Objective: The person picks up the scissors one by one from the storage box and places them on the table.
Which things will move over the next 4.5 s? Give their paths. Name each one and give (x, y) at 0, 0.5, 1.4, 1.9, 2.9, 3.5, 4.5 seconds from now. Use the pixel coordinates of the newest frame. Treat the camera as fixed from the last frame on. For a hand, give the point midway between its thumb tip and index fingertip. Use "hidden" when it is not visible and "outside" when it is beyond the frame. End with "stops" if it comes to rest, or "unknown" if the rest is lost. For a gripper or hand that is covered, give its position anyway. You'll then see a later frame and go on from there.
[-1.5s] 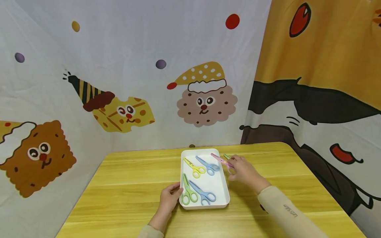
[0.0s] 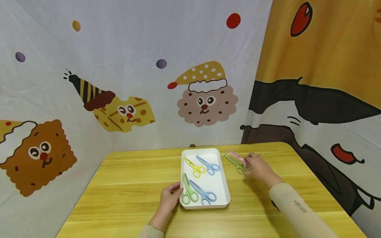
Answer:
pink scissors: (240, 158) (243, 158) (250, 160) stops
right hand: (248, 166) (250, 166) (256, 168) stops

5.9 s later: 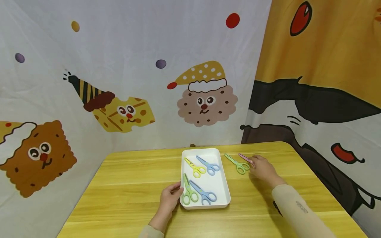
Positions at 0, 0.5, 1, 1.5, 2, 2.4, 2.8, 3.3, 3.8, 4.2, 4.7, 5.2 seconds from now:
right hand: (251, 164) (239, 162) (228, 166) (219, 170) (209, 177) (204, 183) (202, 189) (201, 195) (204, 200) (206, 199) stops

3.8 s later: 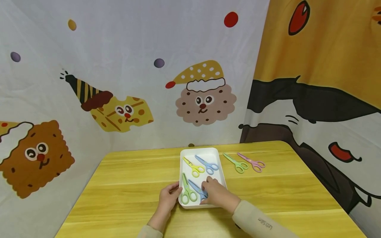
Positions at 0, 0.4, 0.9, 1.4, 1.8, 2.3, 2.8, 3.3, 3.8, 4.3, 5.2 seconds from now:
large blue scissors: (200, 192) (201, 189) (202, 189) (202, 188) (202, 184) (204, 181) (206, 176) (211, 173) (217, 171) (222, 169) (228, 166)
right hand: (203, 200) (205, 198) (207, 197) (208, 197) (209, 192) (208, 188) (210, 184) (215, 180) (221, 178) (226, 176) (233, 173)

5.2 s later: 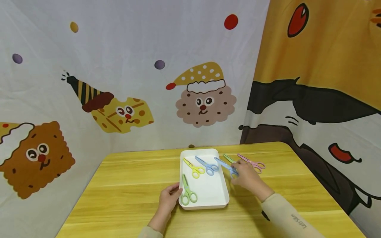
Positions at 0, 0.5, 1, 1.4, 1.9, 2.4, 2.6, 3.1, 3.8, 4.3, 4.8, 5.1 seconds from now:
large blue scissors: (229, 167) (232, 166) (236, 165) (239, 164) (243, 162) (248, 162) (250, 161) (254, 160) (259, 159) (262, 159) (266, 158) (268, 159)
right hand: (233, 174) (236, 172) (240, 172) (244, 170) (247, 169) (253, 168) (255, 168) (258, 166) (263, 166) (266, 165) (272, 164) (275, 165)

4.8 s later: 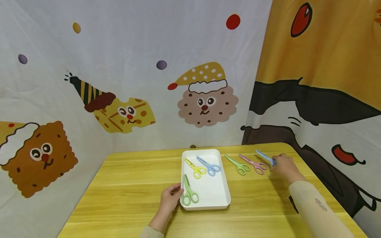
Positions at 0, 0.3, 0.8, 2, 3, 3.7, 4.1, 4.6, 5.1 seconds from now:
large blue scissors: (268, 159) (271, 159) (273, 162) (273, 164) (273, 164) stops
right hand: (274, 165) (277, 166) (281, 168) (279, 170) (280, 171) (281, 170) (280, 170) (268, 164) (247, 163)

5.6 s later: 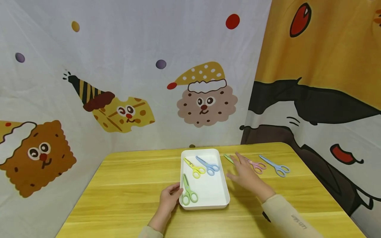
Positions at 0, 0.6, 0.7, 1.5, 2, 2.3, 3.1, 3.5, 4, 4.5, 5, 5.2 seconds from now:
right hand: (230, 166) (216, 171) (214, 172) (199, 184) (192, 187) (189, 189) (185, 195) (186, 197) (190, 199) (195, 197) (199, 199) (200, 199)

